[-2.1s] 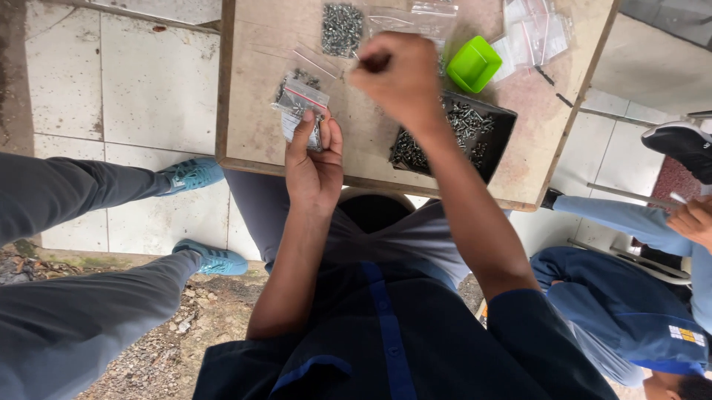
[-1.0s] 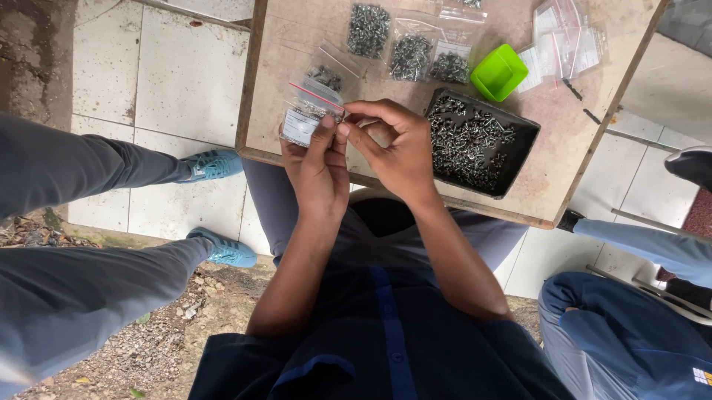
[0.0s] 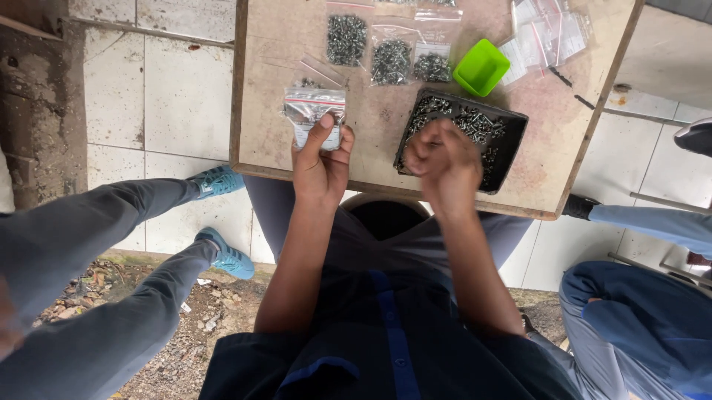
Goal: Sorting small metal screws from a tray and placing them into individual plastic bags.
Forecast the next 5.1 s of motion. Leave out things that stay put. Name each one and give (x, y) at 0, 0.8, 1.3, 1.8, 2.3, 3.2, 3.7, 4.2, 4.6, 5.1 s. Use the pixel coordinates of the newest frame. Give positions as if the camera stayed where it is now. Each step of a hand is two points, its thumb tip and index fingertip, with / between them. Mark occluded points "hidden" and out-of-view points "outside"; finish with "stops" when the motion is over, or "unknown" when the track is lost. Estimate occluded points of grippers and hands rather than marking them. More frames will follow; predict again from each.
zip bag of screws: (315, 119) (365, 134) (280, 10) (287, 18) (290, 23) (297, 20) stops
left hand: (331, 118)/(318, 108) (369, 136)/(361, 127) (258, 18)/(278, 17) (297, 5)/outside (284, 12)/outside (287, 20)/outside (330, 60)/(312, 0) (405, 110)/(401, 67) (427, 81)/(427, 52) (414, 63)/(427, 44)
right hand: (440, 125)/(424, 139) (375, 113)/(376, 115) (440, 115)/(438, 111) (451, 117)/(451, 113) (483, 140)/(481, 137) (481, 139)/(478, 136) (481, 139)/(478, 135) (479, 138)/(475, 134) (479, 139)/(476, 135) (486, 140)/(483, 136)

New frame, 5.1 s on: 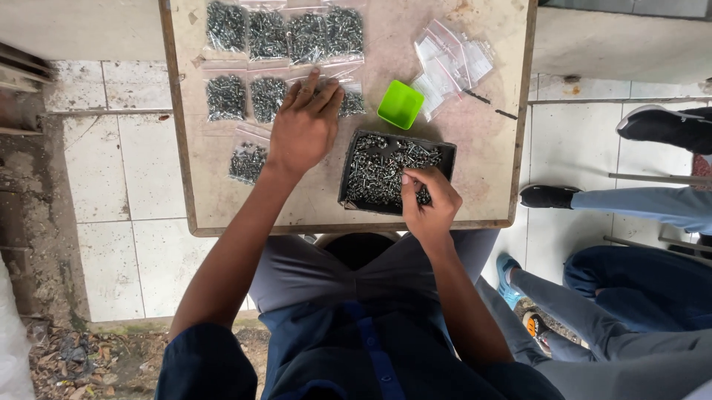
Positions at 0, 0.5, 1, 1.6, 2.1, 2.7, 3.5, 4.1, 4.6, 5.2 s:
zip bag of screws: (249, 159) (249, 159) (249, 159) (249, 159) (249, 159) (247, 165) (240, 161) (247, 159) (285, 114) (399, 17)
black tray of screws: (397, 174) (397, 174) (403, 172) (394, 172) (385, 180) stops
left hand: (335, 112)/(344, 93) (321, 175)/(307, 149) (349, 178)/(345, 156) (341, 179)/(336, 159) (336, 185)/(331, 166) (278, 178)/(248, 158) (260, 175)/(249, 159) (231, 163)/(238, 157) (255, 120)/(269, 120) (379, 23)/(410, 3)
right hand: (407, 173)/(403, 169) (440, 170)/(459, 152) (452, 171)/(457, 150) (446, 169)/(449, 147) (435, 171)/(440, 148) (434, 172)/(437, 157) (438, 175)/(439, 161) (436, 176)/(438, 163) (439, 176)/(440, 163) (433, 177)/(438, 166)

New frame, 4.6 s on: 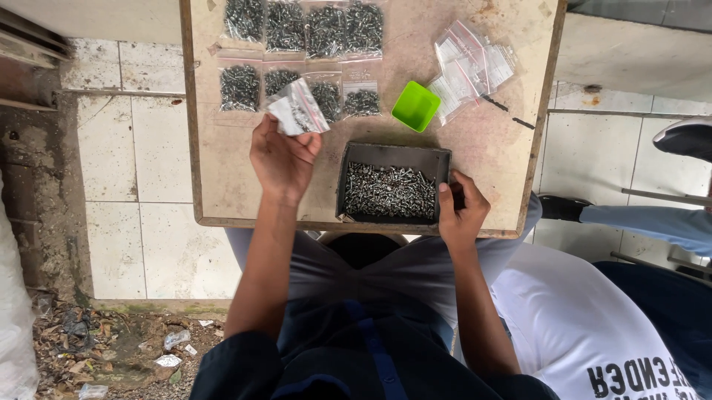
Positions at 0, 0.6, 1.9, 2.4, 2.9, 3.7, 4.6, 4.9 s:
zip bag of screws: (297, 110) (420, 18) (407, 41) stops
empty clear zip bag: hidden hidden (476, 80) (395, 155) (384, 201) (366, 201) (371, 210) (370, 220)
left hand: (266, 115)/(280, 115) (399, 23)/(432, 5) (457, 93)/(487, 39) (392, 161)/(395, 166) (395, 234)/(397, 235) (358, 227)/(353, 219) (358, 205)/(361, 196) (333, 184)/(356, 180)
right hand: (449, 183)/(451, 170) (443, 184)/(448, 173) (443, 186)/(449, 175) (466, 196)/(462, 179) (410, 212)/(400, 210) (357, 230)/(359, 227) (365, 214)/(371, 215) (368, 210)/(376, 222)

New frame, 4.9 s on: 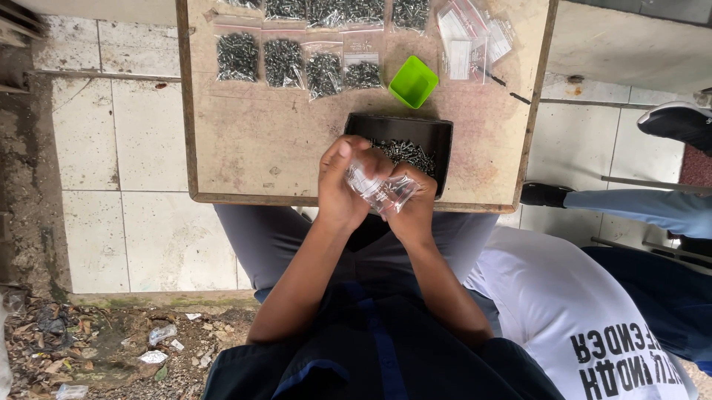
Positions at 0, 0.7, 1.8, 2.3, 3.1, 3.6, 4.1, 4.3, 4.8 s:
empty clear zip bag: (378, 187) (339, 184) (349, 180) (365, 161) (359, 182) (357, 187) (305, 156) (301, 147) (314, 151)
left hand: (343, 148)/(365, 144) (343, 163)/(321, 133) (299, 151)/(344, 143) (381, 204)/(371, 185) (372, 195)/(366, 185) (346, 182)/(362, 167) (309, 166)/(316, 142) (311, 172)/(306, 124) (330, 167)/(317, 129)
right hand: (375, 178)/(383, 190) (363, 178)/(382, 164) (354, 188)/(358, 198) (369, 187)/(382, 181) (365, 182)/(349, 186) (368, 185)/(339, 177) (382, 171)/(362, 162) (408, 165)/(397, 154) (398, 185)/(392, 167)

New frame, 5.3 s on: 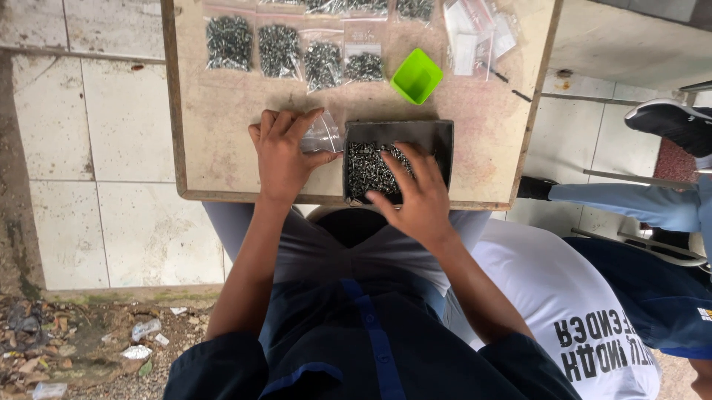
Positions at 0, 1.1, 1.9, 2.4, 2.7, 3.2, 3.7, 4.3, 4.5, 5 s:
left hand: (341, 153)/(320, 112) (336, 141)/(324, 109) (330, 141)/(325, 111) (321, 140)/(321, 108) stops
right hand: (367, 191)/(381, 154) (359, 197)/(353, 171) (371, 198)/(371, 178) (359, 208)/(366, 185) (372, 203)/(358, 176) (367, 203)/(372, 169) (378, 200)/(383, 177) (380, 195)/(373, 180) (380, 196)/(375, 185) (371, 207)/(370, 178)

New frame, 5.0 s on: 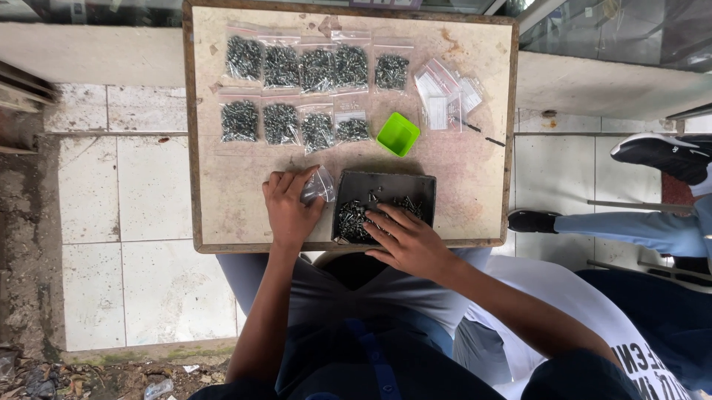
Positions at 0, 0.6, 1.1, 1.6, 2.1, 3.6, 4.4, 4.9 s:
right hand: (366, 252)/(362, 225) (410, 224)/(373, 213) (391, 236)/(361, 238) (384, 233)/(373, 229) (399, 195)/(389, 196) (406, 156)/(393, 164) (408, 112)/(397, 125) (403, 114)/(392, 120)

